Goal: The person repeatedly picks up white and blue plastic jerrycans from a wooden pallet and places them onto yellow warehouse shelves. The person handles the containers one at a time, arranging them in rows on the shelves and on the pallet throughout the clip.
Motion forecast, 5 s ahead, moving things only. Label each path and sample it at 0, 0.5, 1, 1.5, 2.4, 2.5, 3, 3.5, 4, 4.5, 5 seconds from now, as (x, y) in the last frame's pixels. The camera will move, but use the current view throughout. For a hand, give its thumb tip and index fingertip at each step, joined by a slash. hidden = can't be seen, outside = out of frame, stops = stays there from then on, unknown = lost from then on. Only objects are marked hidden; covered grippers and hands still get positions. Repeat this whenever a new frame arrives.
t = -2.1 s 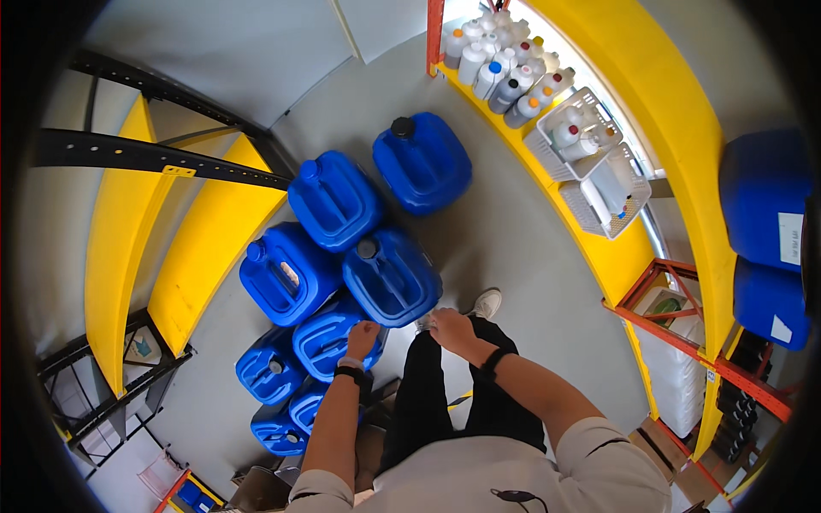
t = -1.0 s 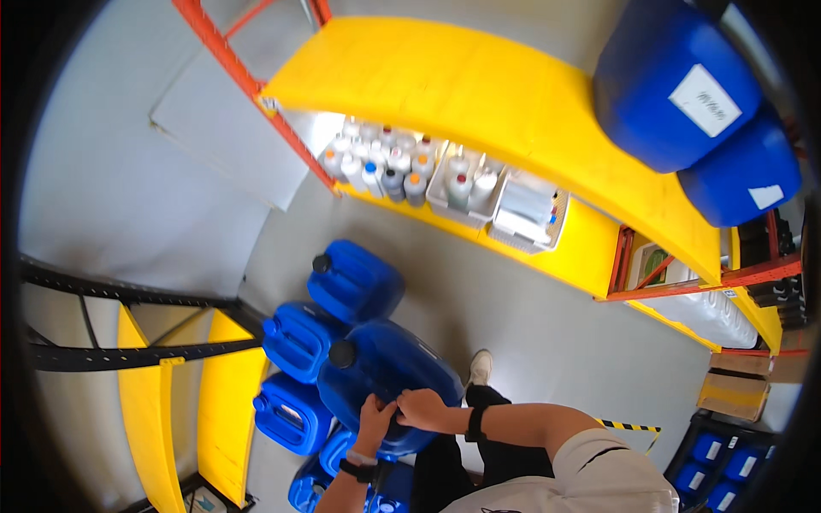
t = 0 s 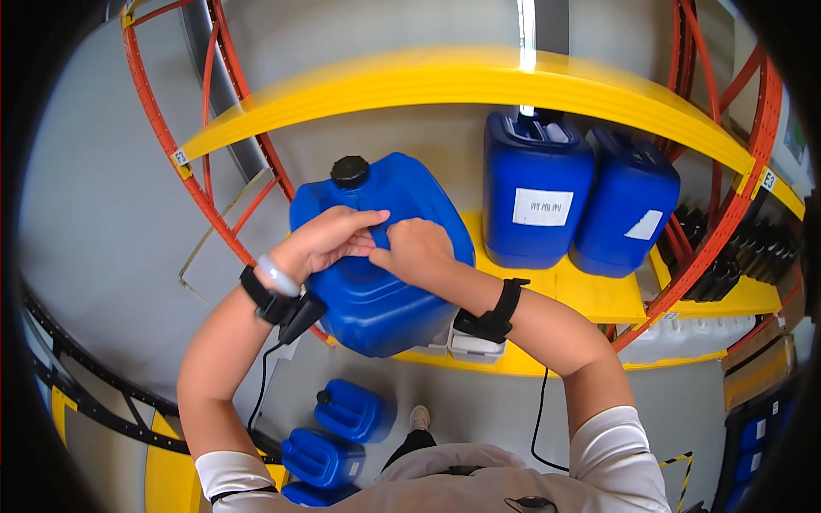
blue jerrycan with dark cap and side label: (381, 254) (412, 207) (433, 204) (436, 208) (441, 210) (435, 206) (451, 195) stops
left hand: (385, 212)/(378, 229) (382, 215)/(377, 173) (398, 202)/(396, 163) (409, 185)/(407, 151) (407, 183)/(402, 152) (399, 193)/(392, 165) (392, 392)/(387, 388) (393, 456)/(387, 452) (360, 496)/(356, 494) (348, 466)/(350, 466) (364, 421)/(362, 421)
right hand: (377, 257)/(398, 253) (402, 170)/(421, 175) (416, 160)/(434, 163) (417, 137)/(424, 118) (426, 140)/(433, 131) (418, 151)/(423, 141) (486, 333)/(486, 329) (439, 388)/(438, 385) (359, 432)/(360, 431) (369, 432)/(371, 427) (366, 423)/(368, 417)

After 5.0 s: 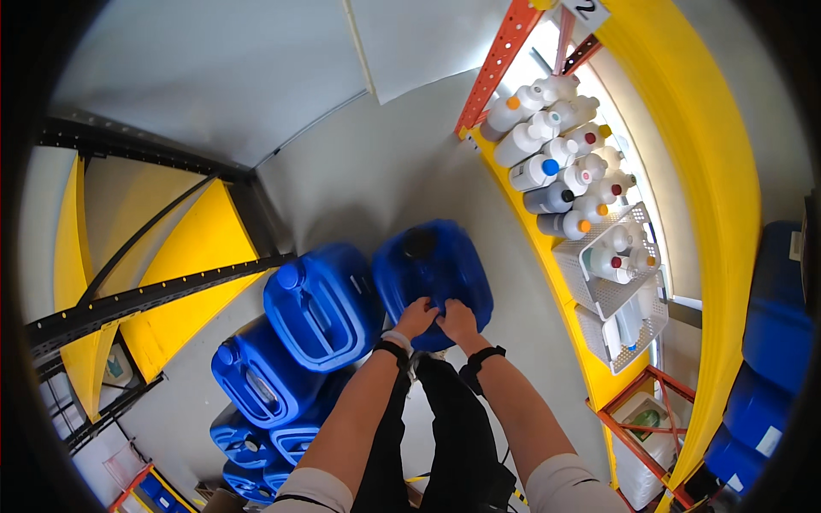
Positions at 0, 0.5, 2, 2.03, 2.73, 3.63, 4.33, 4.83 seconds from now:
blue jerrycan with black cap: (432, 282) (442, 321) hidden hidden hidden (792, 166) (772, 153) (792, 145)
left hand: (437, 309)/(428, 297) (436, 333)/(435, 334) unknown
right hand: (438, 317)/(446, 308) (431, 356)/(441, 347) unknown

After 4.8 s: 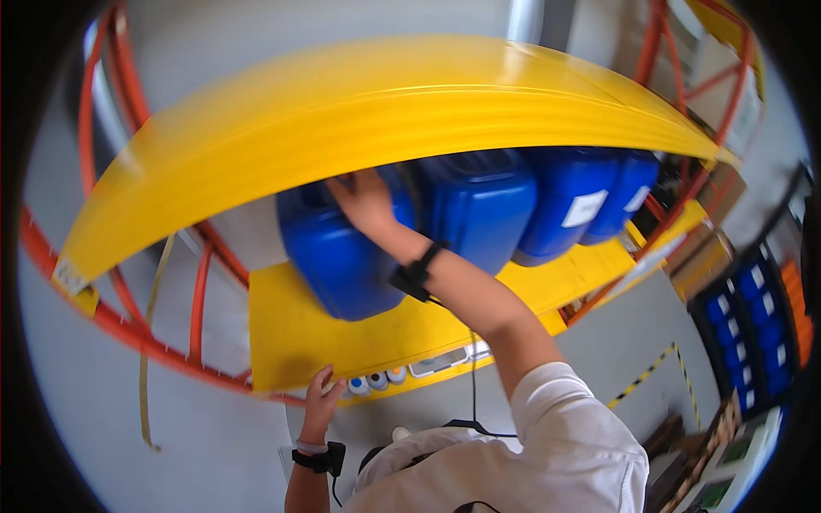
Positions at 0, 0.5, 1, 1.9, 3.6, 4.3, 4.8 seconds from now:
blue jerrycan with black cap: (346, 244) (365, 223) stops
blue jerrycan with blue cap: hidden outside outside outside outside (260, 446) (267, 349)
left hand: (342, 383)/(331, 367) (432, 469)/(416, 462) (469, 504)/(454, 504) outside outside outside (272, 444)/(226, 413)
right hand: (333, 184)/(342, 166) (458, 377)/(455, 373) (433, 445)/(430, 443) outside outside (269, 471)/(282, 472) (237, 341)/(242, 344)

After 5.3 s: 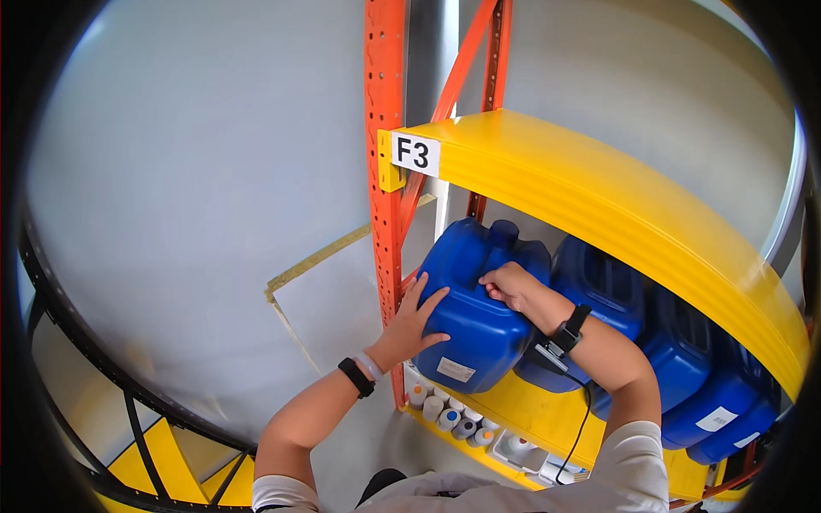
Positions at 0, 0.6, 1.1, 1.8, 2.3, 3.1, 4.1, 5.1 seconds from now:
blue jerrycan with black cap: (590, 301) (590, 301) (573, 333) (577, 331) (575, 330) (566, 329) (566, 329) hidden
blue jerrycan with blue cap: (477, 305) (486, 287) (488, 289) (486, 284) (489, 279) (484, 277) (484, 277) hidden
left hand: (447, 339)/(448, 290) (462, 292)/(464, 249) (463, 281)/(464, 241) (463, 278)/(463, 239) (462, 275)/(463, 238) (410, 413)/(414, 403) outside/(386, 508) outside
right hand: (479, 277)/(481, 280) (497, 240)/(500, 243) (601, 307)/(622, 283) (582, 319)/(616, 297) (600, 310)/(617, 302) (521, 431)/(524, 431) (438, 465)/(437, 460) outside

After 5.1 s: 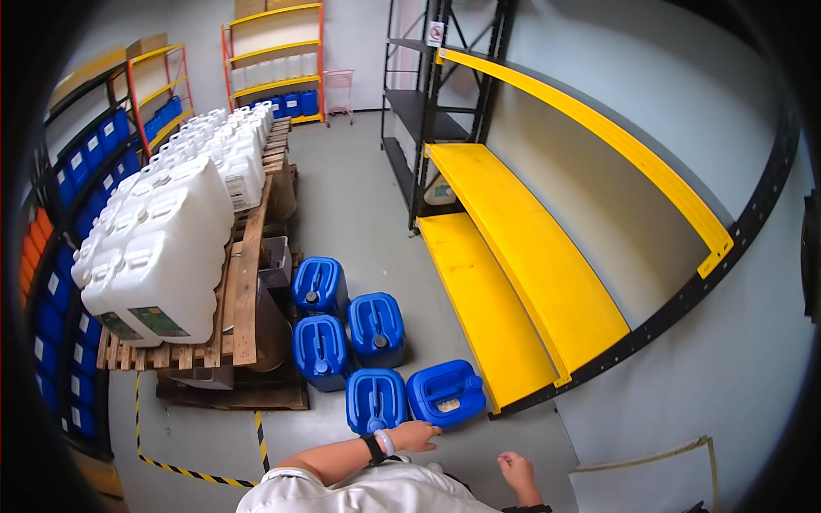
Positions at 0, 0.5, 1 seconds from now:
left hand: (435, 448)/(439, 434) (427, 454)/(423, 438) (430, 472)/(421, 458)
right hand: (499, 460)/(502, 457) (496, 436)/(497, 433) (484, 441)/(483, 437)

